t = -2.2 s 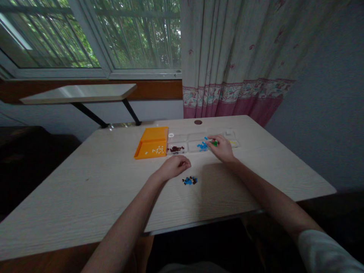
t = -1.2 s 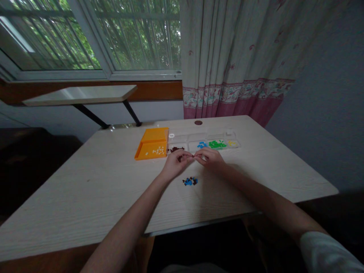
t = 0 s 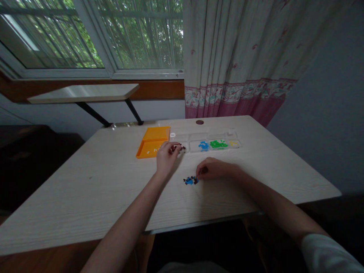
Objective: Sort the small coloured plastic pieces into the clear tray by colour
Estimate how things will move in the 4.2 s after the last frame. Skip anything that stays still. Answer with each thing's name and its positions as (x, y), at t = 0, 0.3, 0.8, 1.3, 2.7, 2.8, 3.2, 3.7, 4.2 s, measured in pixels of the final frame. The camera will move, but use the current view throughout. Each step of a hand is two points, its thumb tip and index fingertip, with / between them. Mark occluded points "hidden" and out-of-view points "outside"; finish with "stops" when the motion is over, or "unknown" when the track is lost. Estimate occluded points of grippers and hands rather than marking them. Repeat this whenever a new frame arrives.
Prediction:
small blue plastic piece: (197, 177) (195, 167) (194, 160) (194, 160) hidden hidden hidden hidden hidden
left hand: (179, 147)/(179, 146) (175, 147)/(177, 143) (193, 161)/(193, 161) (193, 161)/(193, 161) (190, 164)/(193, 163) (189, 163)/(192, 162) (193, 157)/(191, 156) (194, 160)/(192, 157) (193, 159)/(194, 159)
right hand: (200, 177)/(198, 179) (196, 167)/(196, 168) (194, 160)/(196, 162) (196, 161)/(196, 160) (208, 144)/(209, 143) (209, 143)/(209, 144) (198, 158)/(196, 154) (196, 161)/(195, 159) (196, 160)/(195, 158)

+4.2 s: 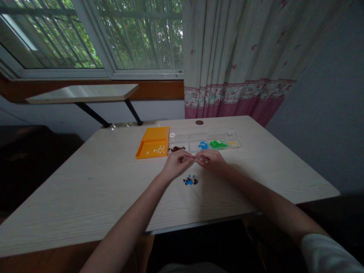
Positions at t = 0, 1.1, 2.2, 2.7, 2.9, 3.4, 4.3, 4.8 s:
small brown plastic piece: (195, 158) (181, 146) hidden hidden hidden hidden hidden hidden
small brown plastic piece: hidden (193, 178) (196, 155) (196, 157) (195, 157) (187, 147) (186, 147) hidden
small brown plastic piece: hidden hidden hidden hidden hidden hidden (193, 175) (194, 167)
left hand: (193, 160)/(194, 159) (180, 148)/(180, 147) (192, 160)/(194, 156) (193, 160)/(194, 158) (192, 160)/(194, 158) (185, 150)/(185, 148) (184, 150)/(184, 147) (176, 147)/(175, 144)
right hand: (196, 160)/(195, 158) (196, 179)/(193, 178) (197, 154)/(199, 157) (196, 156)/(199, 161) (196, 155)/(197, 160) (196, 181)/(197, 178) (196, 175)/(194, 175) (195, 167)/(195, 168)

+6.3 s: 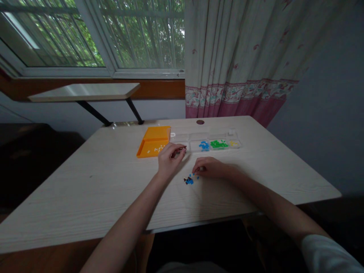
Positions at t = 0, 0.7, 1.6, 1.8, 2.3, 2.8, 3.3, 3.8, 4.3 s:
small blue plastic piece: (193, 174) (194, 174) (195, 159) (194, 158) (194, 159) (204, 148) (206, 146) hidden hidden
small blue plastic piece: hidden hidden hidden hidden hidden hidden hidden (190, 170) (193, 160)
left hand: (185, 150)/(184, 149) (185, 150)/(184, 148) (191, 161)/(193, 160) (192, 162)/(193, 161) (192, 162)/(193, 162) (193, 172)/(189, 173) (191, 168)/(190, 170) (188, 171)/(190, 170) (192, 160)/(193, 163)
right hand: (198, 174)/(194, 175) (198, 173)/(195, 174) (196, 160)/(195, 161) (195, 160)/(194, 162) (195, 162)/(195, 160) (204, 150)/(203, 149) (207, 147)/(206, 146) (208, 145)/(208, 144) (200, 158)/(198, 156)

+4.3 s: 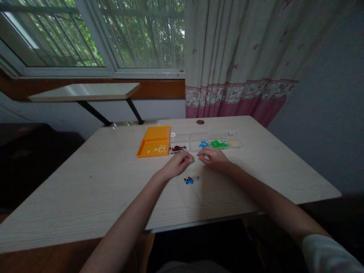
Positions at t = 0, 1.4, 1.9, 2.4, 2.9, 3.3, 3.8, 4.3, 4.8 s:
small blue plastic piece: (193, 159) (206, 145) (206, 145) hidden hidden hidden hidden hidden hidden
small blue plastic piece: (198, 178) hidden hidden (197, 162) (194, 154) (195, 157) (205, 146) stops
left hand: (192, 160)/(193, 162) (198, 178)/(200, 179) (195, 178)/(199, 178) (195, 161)/(197, 163) (193, 155)/(193, 159) (195, 156)/(194, 160) (194, 176)/(195, 175) (189, 177)/(194, 177) (189, 177)/(195, 178)
right hand: (200, 158)/(198, 156) (207, 148)/(205, 147) (208, 147)/(207, 146) (210, 143)/(209, 142) (197, 158)/(195, 157) (197, 160)/(196, 158) (207, 147)/(206, 146) stops

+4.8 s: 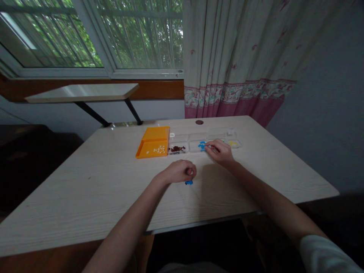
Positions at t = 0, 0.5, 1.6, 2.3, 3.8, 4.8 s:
small yellow plastic piece: hidden hidden (195, 161) (195, 160) (232, 141) hidden
small pile of blue and brown plastic pieces: (189, 182) (189, 182) (189, 182) (189, 182) (189, 182) (192, 176)
left hand: (189, 177)/(195, 178) (195, 169)/(194, 172) (195, 161)/(193, 163) (196, 161)/(194, 164) (180, 180)/(180, 178) (190, 180)/(186, 179)
right hand: (207, 148)/(205, 147) (210, 143)/(210, 142) (197, 161)/(196, 161) (197, 161)/(196, 161) (234, 139)/(234, 139) (196, 180)/(196, 177)

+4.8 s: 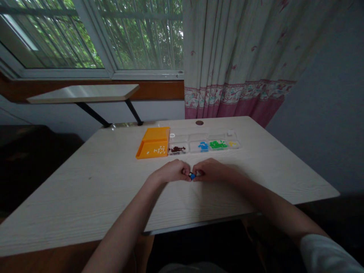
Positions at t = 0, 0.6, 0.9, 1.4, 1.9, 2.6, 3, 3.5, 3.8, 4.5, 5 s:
small brown plastic piece: hidden hidden (196, 172) (193, 162) (193, 159) (189, 150) hidden hidden hidden hidden hidden
small blue plastic piece: hidden hidden hidden hidden hidden hidden (196, 176) (195, 161) (195, 161) (195, 161) (197, 157)
left hand: (190, 181)/(186, 179) (192, 180)/(186, 178) (191, 178)/(188, 177) (192, 164)/(191, 164) (191, 162)/(192, 161) (188, 154)/(187, 152) (176, 146)/(174, 146) (193, 161)/(193, 162) stops
right hand: (196, 180)/(196, 177) (200, 177)/(196, 176) (200, 174)/(196, 174) (192, 163)/(194, 164) (194, 160)/(194, 162) (199, 179)/(196, 177) (200, 177)/(197, 177) (197, 162)/(196, 160) (197, 163)/(195, 161) (197, 162)/(195, 161) (200, 158)/(198, 157)

